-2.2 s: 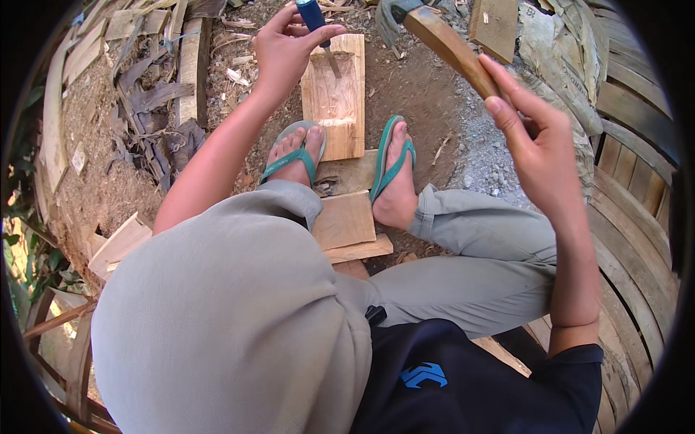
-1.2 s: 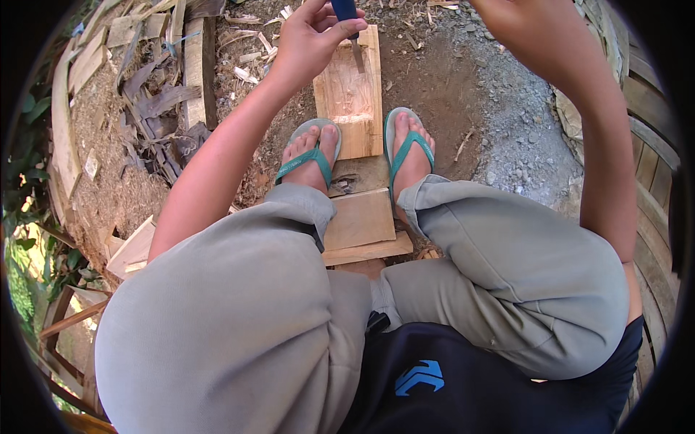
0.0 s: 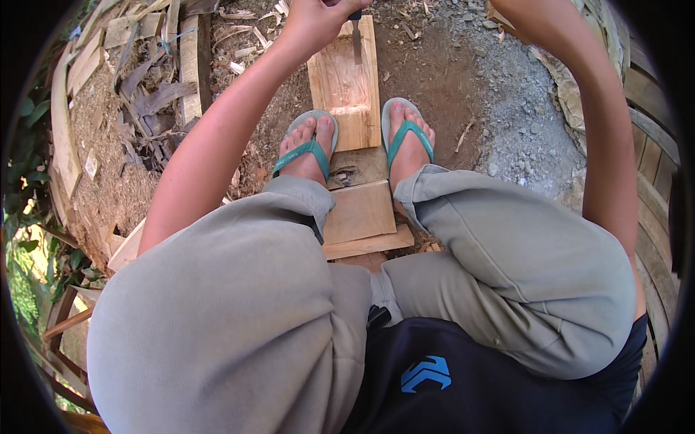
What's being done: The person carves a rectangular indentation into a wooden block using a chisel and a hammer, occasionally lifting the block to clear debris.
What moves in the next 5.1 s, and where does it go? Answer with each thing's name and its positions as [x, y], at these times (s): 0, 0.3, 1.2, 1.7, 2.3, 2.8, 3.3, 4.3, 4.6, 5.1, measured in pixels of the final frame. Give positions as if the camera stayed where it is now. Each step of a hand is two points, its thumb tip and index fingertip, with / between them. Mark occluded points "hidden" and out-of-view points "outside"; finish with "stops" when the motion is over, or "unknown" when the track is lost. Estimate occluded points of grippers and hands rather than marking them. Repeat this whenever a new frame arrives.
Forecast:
blue-handled chisel: [355, 18] [356, 19] [359, 17] [357, 18] [357, 17] [340, 22] [355, 22] [354, 23] [354, 23] [360, 28]
left hand: outside outside outside outside outside outside outside outside/[353, 0] outside outside

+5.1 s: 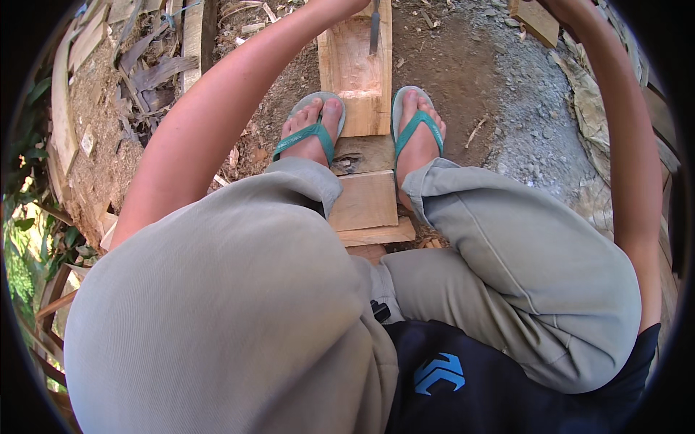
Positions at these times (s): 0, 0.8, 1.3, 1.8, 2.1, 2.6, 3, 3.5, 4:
blue-handled chisel: [376, 10] [369, 6] [378, 3] [382, 1] [372, 4] [361, 4] [356, 6] [376, 4] [374, 7]

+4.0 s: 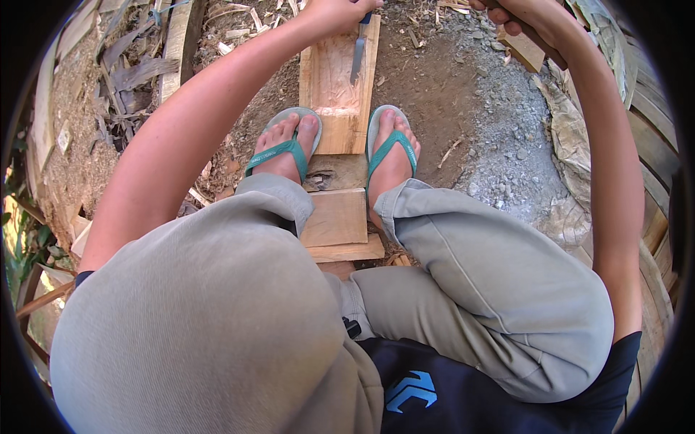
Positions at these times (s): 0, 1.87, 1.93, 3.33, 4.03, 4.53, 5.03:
blue-handled chisel: [364, 22] [359, 39] [364, 40] [359, 39] [284, 46] [317, 38] [352, 33]
wooden-handled claw hammer: [508, 15] [494, 19] [497, 20] [483, 22] [531, 41] [506, 32] [507, 30]
left hand: [378, 1]/[365, 5] [375, 16]/[365, 17] [378, 16]/[366, 18] [374, 15]/[359, 10] [265, 33]/[269, 24] [311, 14]/[314, 9] [364, 10]/[359, 8]

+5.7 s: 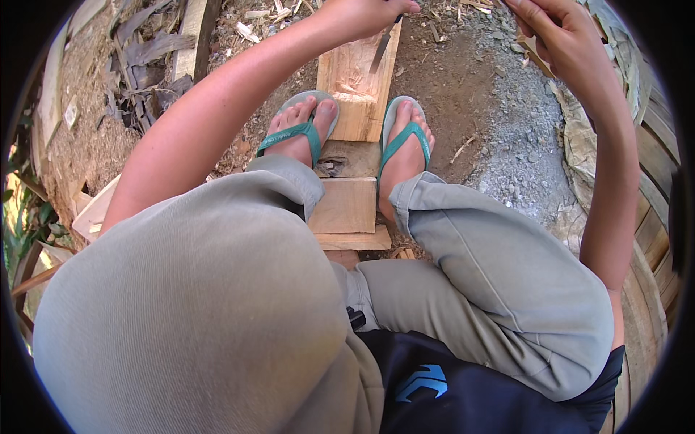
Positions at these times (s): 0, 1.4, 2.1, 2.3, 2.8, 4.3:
wooden-handled claw hammer: [527, 22] [510, 7] [512, 8] stops
left hand: [412, 5]/outside outside/[385, 0] outside/[391, 0] outside/[386, 2] [403, 2]/[390, 4] [398, 4]/[392, 13]

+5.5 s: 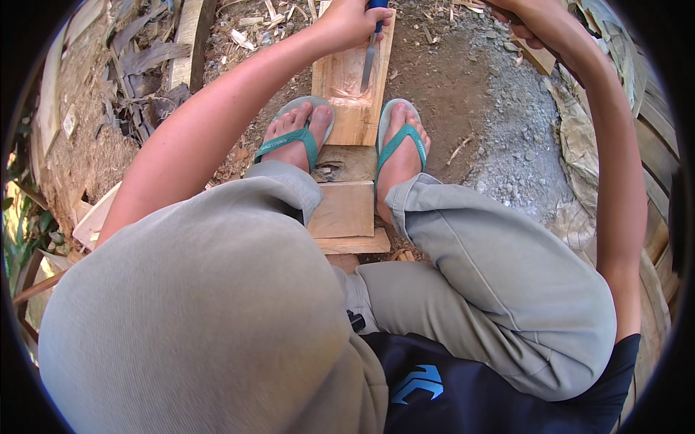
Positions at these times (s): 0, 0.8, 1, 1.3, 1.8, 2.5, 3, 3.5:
blue-handled chisel: [376, 29] [371, 31] [369, 30] [369, 30] [364, 35] [328, 31] [335, 25] [333, 15]
wooden-handled claw hammer: [506, 14] [483, 8] outside outside [502, 11] [534, 28] [526, 27] [524, 28]
left hand: [387, 10]/[383, 17] [380, 15]/[376, 22] [380, 19]/[376, 20] [381, 15]/[378, 19] [377, 24]/[375, 22] [325, 19]/[329, 13] [335, 12]/[340, 6] [332, 1]/outside
right hand: outside outside outside outside [505, 5]/outside outside outside outside

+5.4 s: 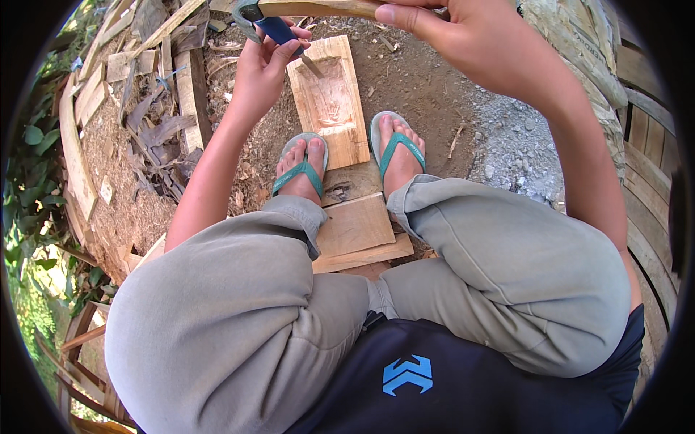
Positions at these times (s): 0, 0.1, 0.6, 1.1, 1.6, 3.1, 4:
blue-handled chisel: [293, 47] [296, 44] [298, 36] [320, 22] [311, 24] stops
wooden-handled claw hammer: [353, 8] [356, 7] hidden hidden hidden [465, 8] outside
left hand: [294, 39]/[293, 25] [296, 38]/[295, 23] [298, 23]/[298, 10] [312, 13]/outside [317, 9]/outside [319, 10]/outside [322, 17]/[310, 6]
right hand: [396, 10]/outside [399, 11]/outside outside outside outside outside outside

